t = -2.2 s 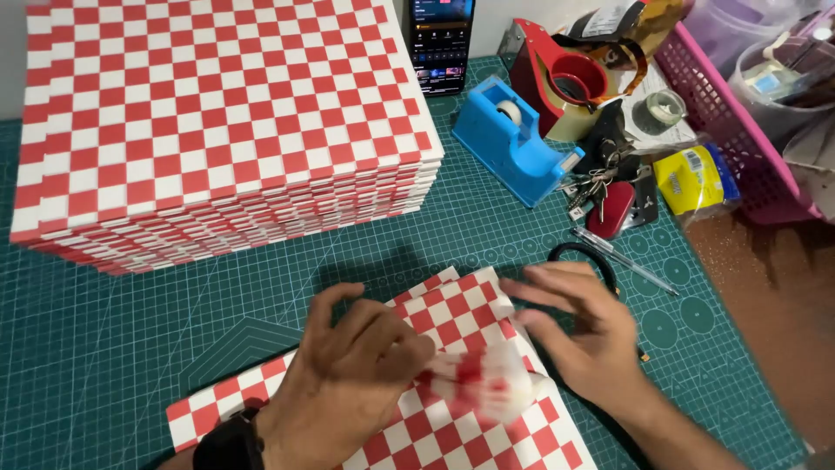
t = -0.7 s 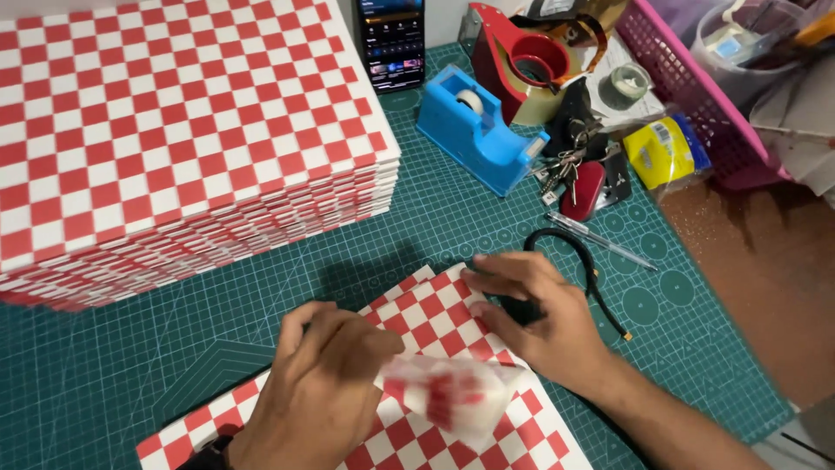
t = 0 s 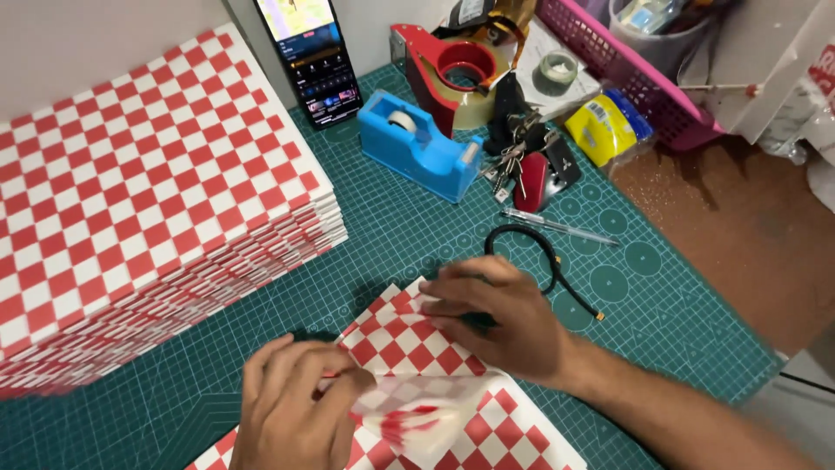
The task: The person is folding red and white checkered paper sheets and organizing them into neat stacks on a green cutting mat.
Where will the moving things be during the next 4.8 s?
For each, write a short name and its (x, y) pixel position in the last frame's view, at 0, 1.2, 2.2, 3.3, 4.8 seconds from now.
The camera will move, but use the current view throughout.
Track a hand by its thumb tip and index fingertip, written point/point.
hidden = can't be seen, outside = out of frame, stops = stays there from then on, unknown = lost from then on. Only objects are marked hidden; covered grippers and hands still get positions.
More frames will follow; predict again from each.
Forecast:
thin bundle of red and white checkered sheets: (424, 418) (412, 425) (408, 432) (410, 435) (398, 438)
left hand: (330, 393)/(371, 386) (327, 382)/(357, 396) (330, 400)/(358, 389) stops
right hand: (431, 325)/(425, 291) (440, 322)/(426, 278) (446, 318)/(437, 282) (439, 328)/(427, 281) (438, 324)/(432, 287)

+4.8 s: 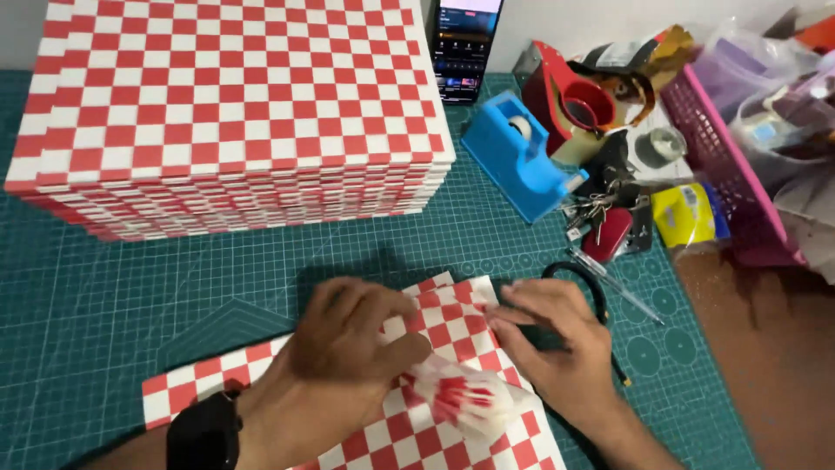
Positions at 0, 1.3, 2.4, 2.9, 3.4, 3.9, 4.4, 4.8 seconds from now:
left hand: (383, 350)/(411, 356) (405, 352)/(418, 355) (370, 347)/(405, 354) (378, 347)/(408, 357) (374, 356)/(410, 351) (358, 360)/(406, 350) (379, 349)/(407, 350) (378, 352)/(409, 349)
right hand: (494, 328)/(507, 292) (519, 325)/(539, 280) (498, 325)/(507, 277) (494, 330)/(501, 292) (491, 337)/(508, 304) (495, 338)/(513, 311) (501, 339)/(516, 296) (492, 338)/(510, 303)

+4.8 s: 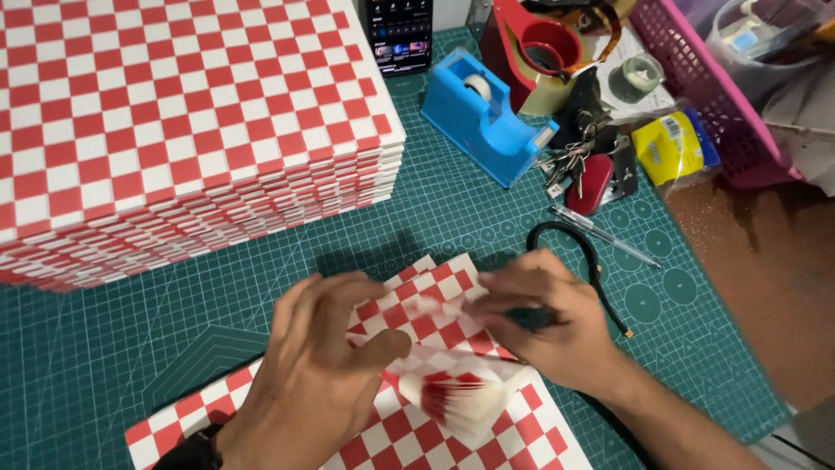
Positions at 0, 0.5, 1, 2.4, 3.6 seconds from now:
thin bundle of red and white checkered sheets: (417, 413) (417, 414) (417, 410) (395, 439) outside
left hand: (362, 355)/(392, 348) (357, 361)/(395, 351) (357, 353)/(388, 364) (393, 367)/(401, 324) outside
right hand: (477, 320)/(487, 283) (487, 326)/(498, 273) (508, 317)/(508, 277) (505, 370)/(589, 341) (563, 269)/(561, 201)

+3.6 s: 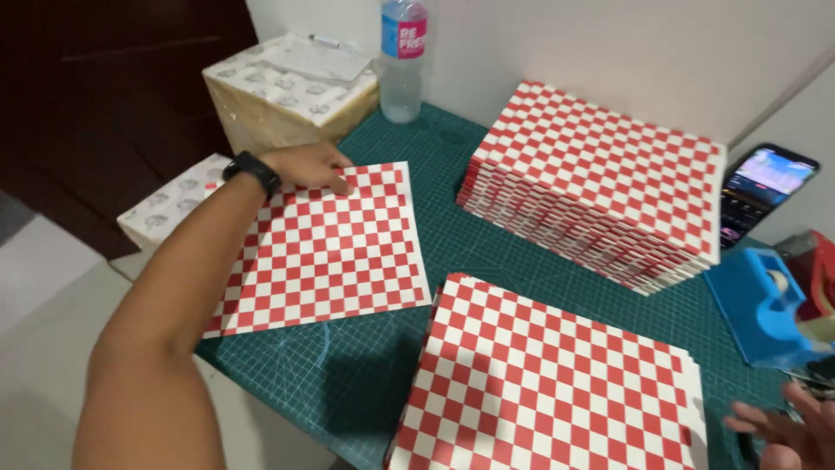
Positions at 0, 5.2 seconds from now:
right hand: (773, 451)/(815, 393) outside

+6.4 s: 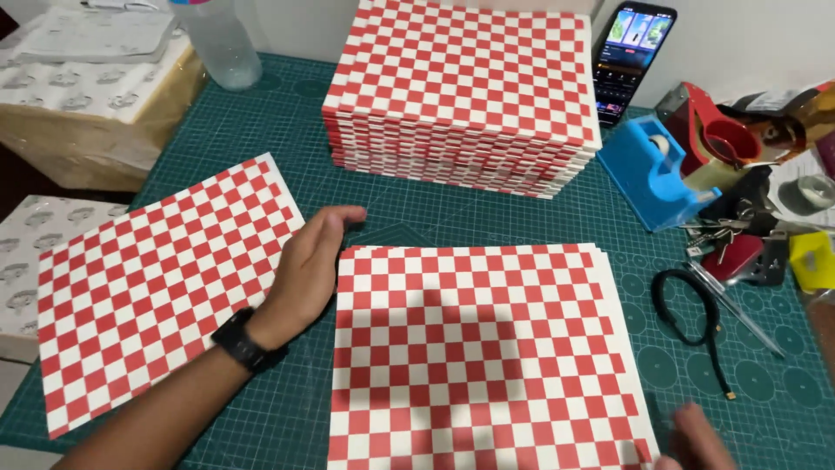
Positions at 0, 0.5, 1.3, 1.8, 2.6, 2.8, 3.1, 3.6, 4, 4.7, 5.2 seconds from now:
low stack of red and white checkered sheets: (485, 363) (484, 364) (483, 350) (496, 354) (488, 356) (488, 354) (498, 349) (529, 322) (533, 306) (538, 310) (543, 310)
left hand: (333, 214)/(363, 210) (343, 195)/(380, 228) (364, 206)/(378, 238) (534, 249)/(532, 224) (571, 257)/(565, 248) (569, 261)/(564, 249) (578, 259)/(569, 241) (580, 263)/(580, 245) (581, 262)/(587, 240) (549, 270)/(557, 270) (540, 266)/(556, 271)
right hand: (664, 448)/(676, 397) (632, 443)/(644, 402) (626, 452)/(639, 418) outside/(635, 421) (610, 444)/(595, 403) (613, 445)/(596, 402) (641, 440)/(617, 418) (646, 276)/(653, 256) (612, 287)/(645, 253) (618, 280)/(639, 248) (628, 282)/(651, 255)

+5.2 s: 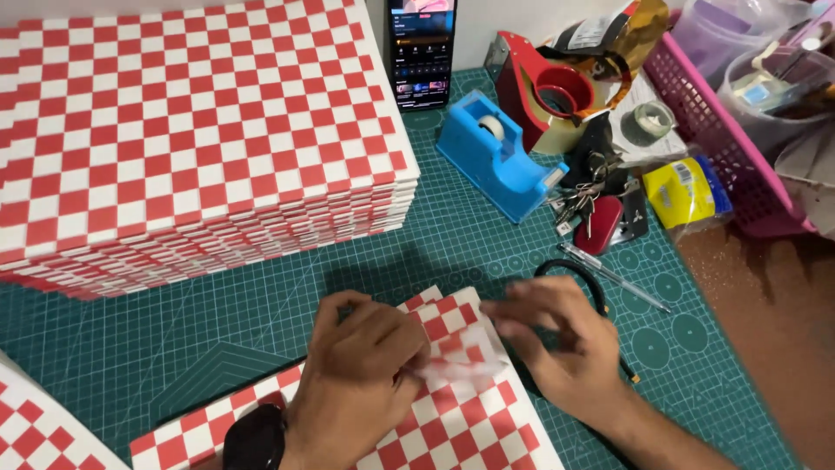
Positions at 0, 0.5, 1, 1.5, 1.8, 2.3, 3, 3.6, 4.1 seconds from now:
left hand: (397, 351)/(411, 363) (401, 364)/(426, 355) (413, 361)/(432, 365) (409, 357)/(427, 363) (401, 369)/(427, 365) (407, 361)/(429, 361) (420, 364)/(432, 363) (400, 369)/(428, 360) (405, 354)/(426, 362)
right hand: (499, 327)/(511, 292) (490, 329)/(504, 293) (492, 339)/(498, 316) (493, 333)/(502, 323) (479, 328)/(490, 284) (478, 328)/(493, 276) (488, 336)/(503, 314) (491, 336)/(506, 294) (485, 330)/(492, 291)

